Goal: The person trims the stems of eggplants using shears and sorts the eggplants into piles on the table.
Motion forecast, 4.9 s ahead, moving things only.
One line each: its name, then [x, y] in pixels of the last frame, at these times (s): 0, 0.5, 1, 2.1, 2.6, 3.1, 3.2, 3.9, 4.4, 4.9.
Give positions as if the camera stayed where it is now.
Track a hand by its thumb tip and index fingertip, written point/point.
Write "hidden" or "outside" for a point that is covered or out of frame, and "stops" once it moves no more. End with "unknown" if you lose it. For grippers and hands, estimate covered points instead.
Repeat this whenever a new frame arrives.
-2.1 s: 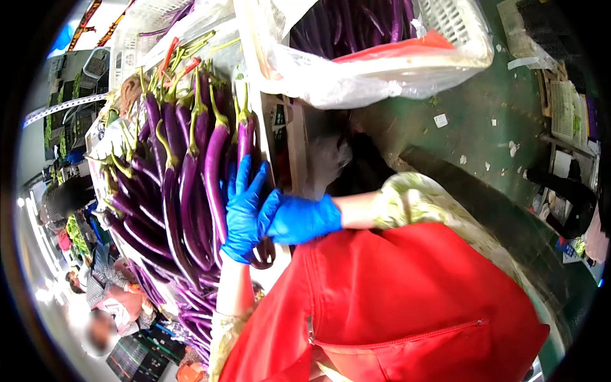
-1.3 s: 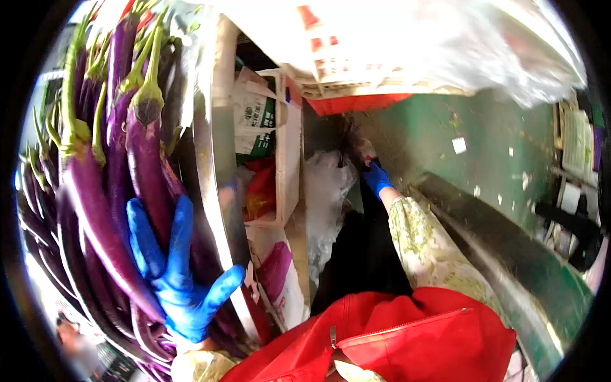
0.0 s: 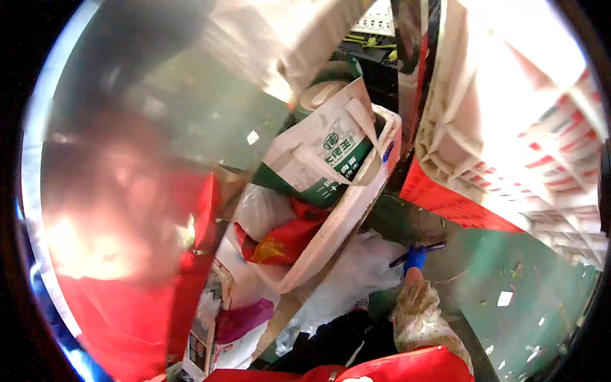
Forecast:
single long purple eggplant: [418, 252] [438, 338] hidden [259, 81] [259, 81] hidden hidden hidden hidden hidden
bunch of long purple eggplants: hidden hidden hidden hidden [86, 129] [86, 129] [86, 129] [86, 129] [73, 106] [74, 115]
right hand: [411, 247]/[417, 243] [431, 351]/[435, 337] unknown

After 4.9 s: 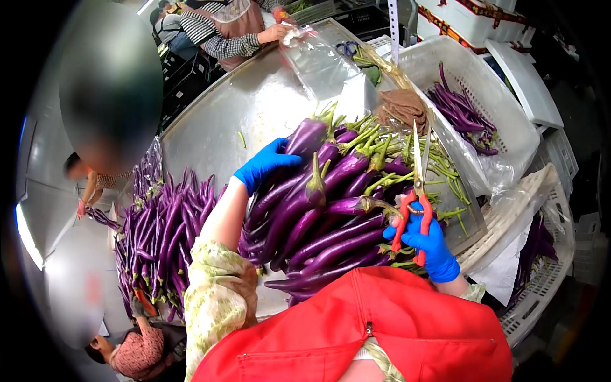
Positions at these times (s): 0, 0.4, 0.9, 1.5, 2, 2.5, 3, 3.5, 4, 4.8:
red-handled shears: [419, 189] [424, 192] [434, 179] [387, 160] [410, 171] [404, 179] [406, 214] [432, 201] [422, 203] [448, 213]
bunch of long purple eggplants: [291, 153] [288, 155] [274, 158] [278, 166] [287, 160] [302, 177] [313, 183] [132, 201] [133, 258] hidden
left hand: [303, 163]/[305, 147] [298, 171]/[303, 151] [282, 177]/[283, 144] [282, 203]/[289, 154] [288, 190]/[290, 151] [308, 195]/[312, 159] [325, 207]/[332, 167] [111, 220]/[110, 207] [111, 260]/[117, 252] [194, 197]/[184, 173]
right hand: [406, 240]/[404, 205] [412, 236]/[412, 202] [429, 215]/[434, 177] [402, 193]/[393, 156] [408, 212]/[405, 177] [404, 223]/[396, 184] [404, 248]/[401, 223] [418, 235]/[429, 193] [407, 231]/[417, 200] [423, 248]/[433, 216]

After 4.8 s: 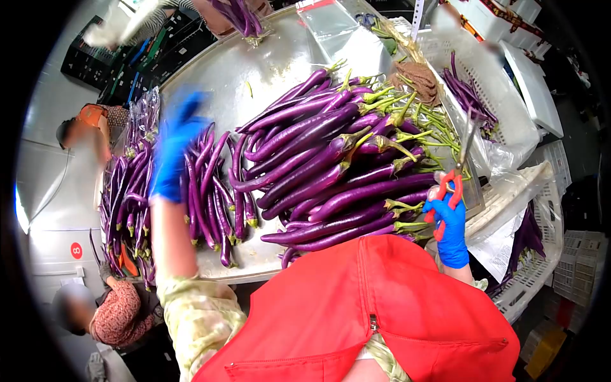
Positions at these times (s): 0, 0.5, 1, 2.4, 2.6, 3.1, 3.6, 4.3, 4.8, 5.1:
red-handled shears: [458, 172] [448, 168] [435, 164] [421, 158] [420, 158] [416, 161] [440, 171] [443, 172] [433, 175] [455, 157]
bunch of long purple eggplants: [310, 134] [318, 135] [320, 116] [345, 151] [347, 151] [345, 156] [335, 157] [348, 180] [339, 183] [168, 158]
left hand: [205, 120]/[196, 96] [324, 161]/[325, 116] [315, 148]/[312, 84] [335, 179]/[349, 121] [340, 178]/[347, 120] [336, 181]/[346, 123] [323, 185]/[331, 124] [330, 203]/[358, 152] [330, 210]/[352, 157] [220, 177]/[154, 118]
right hand: [434, 202]/[443, 174] [426, 196]/[434, 170] [434, 193]/[444, 158] [422, 195]/[423, 156] [420, 198]/[417, 160] [414, 191]/[418, 161] [429, 211]/[431, 172] [446, 203]/[442, 169] [428, 194]/[430, 169] [442, 182]/[450, 154]

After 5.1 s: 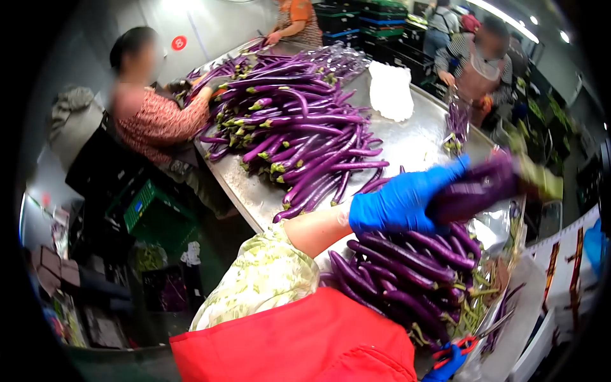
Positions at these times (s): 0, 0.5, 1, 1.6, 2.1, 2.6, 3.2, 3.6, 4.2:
red-handled shears: [474, 340] [474, 331] [469, 334] [458, 351] [452, 374] [449, 362] [443, 363] [463, 341] [457, 352]
bunch of long purple eggplants: [458, 193] [295, 57] [268, 69] [282, 94] hidden hidden hidden hidden hidden
bunch of long purple eggplants: hidden hidden hidden [406, 269] [405, 261] [407, 256] [416, 260] [425, 237] [426, 275]
left hand: [446, 231]/[470, 161] [286, 45]/[299, 42] [258, 45]/[269, 45] [308, 93]/[299, 80] [396, 282]/[429, 260] [401, 274]/[424, 268] [412, 277]/[444, 251] [426, 262]/[455, 228] [427, 298]/[456, 283]
right hand: [454, 345]/[472, 336] [451, 336]/[461, 331] [450, 336]/[467, 331] [441, 350]/[458, 346] [433, 370]/[449, 369] [428, 362]/[445, 356] [431, 359]/[444, 357] [443, 343]/[459, 335] [438, 351]/[453, 344]

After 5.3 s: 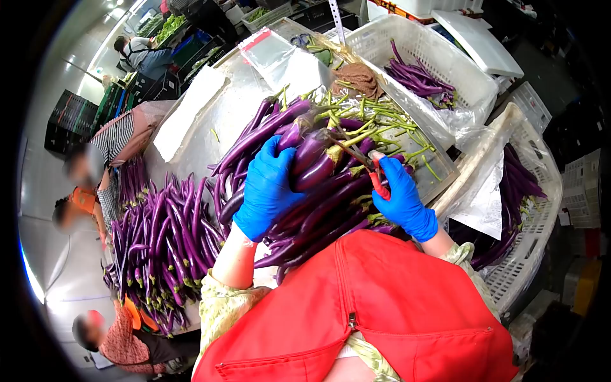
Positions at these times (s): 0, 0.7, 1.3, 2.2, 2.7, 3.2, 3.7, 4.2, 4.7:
red-handled shears: [371, 169] [383, 182] [347, 177] [345, 176] [350, 173] [365, 176] [350, 169] [375, 154] [356, 159]
bunch of long purple eggplants: [296, 164] [279, 163] [291, 171] [300, 177] [299, 178] [305, 185] [306, 186] [169, 187] [126, 256]
left hand: [304, 187]/[295, 147] [291, 181]/[272, 151] [303, 189]/[284, 159] [310, 195]/[295, 160] [308, 195]/[292, 163] [310, 203]/[302, 169] [312, 203]/[306, 167] [162, 205]/[131, 200] [113, 258]/[117, 256]
right hand: [377, 190]/[377, 154] [381, 220]/[369, 185] [352, 219]/[334, 185] [350, 210]/[338, 173] [350, 203]/[342, 171] [376, 200]/[365, 169] [349, 198]/[341, 167] [364, 180]/[364, 155] [345, 186]/[349, 156]

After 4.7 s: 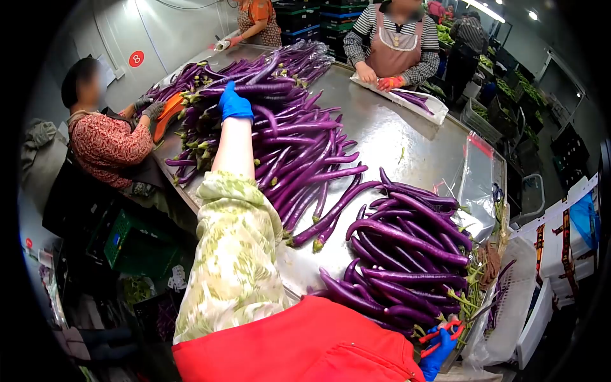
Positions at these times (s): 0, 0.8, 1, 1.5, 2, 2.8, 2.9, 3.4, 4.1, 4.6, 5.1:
red-handled shears: [463, 324] [463, 321] [459, 324] [464, 339] [464, 344] [455, 332] [456, 336] [454, 338] [451, 348] [441, 345] [443, 337]
bunch of long purple eggplants: [239, 92] [247, 89] [248, 92] [269, 104] hidden hidden hidden hidden hidden hidden hidden
bunch of long purple eggplants: [420, 196] [420, 196] [420, 196] [420, 196] [420, 196] [418, 208] [419, 209] [434, 220] [429, 269] [415, 282] [403, 298]
left hand: [235, 78]/[236, 81] [260, 108]/[259, 81] [281, 112]/[276, 81] [282, 127]/[287, 89] [426, 190]/[426, 174] [431, 215]/[427, 218] [429, 217]/[426, 220] [442, 239]/[456, 222] [430, 293]/[462, 273] [415, 303]/[450, 289] [409, 308]/[438, 304]
right hand: [444, 328]/[459, 315] [444, 325]/[458, 313] [441, 328]/[455, 317] [446, 341]/[458, 331] [448, 344]/[458, 336] [446, 335]/[454, 330] [444, 336]/[453, 331] [444, 337]/[454, 331] [438, 356]/[460, 344] [428, 356]/[445, 343] [425, 354]/[434, 334]

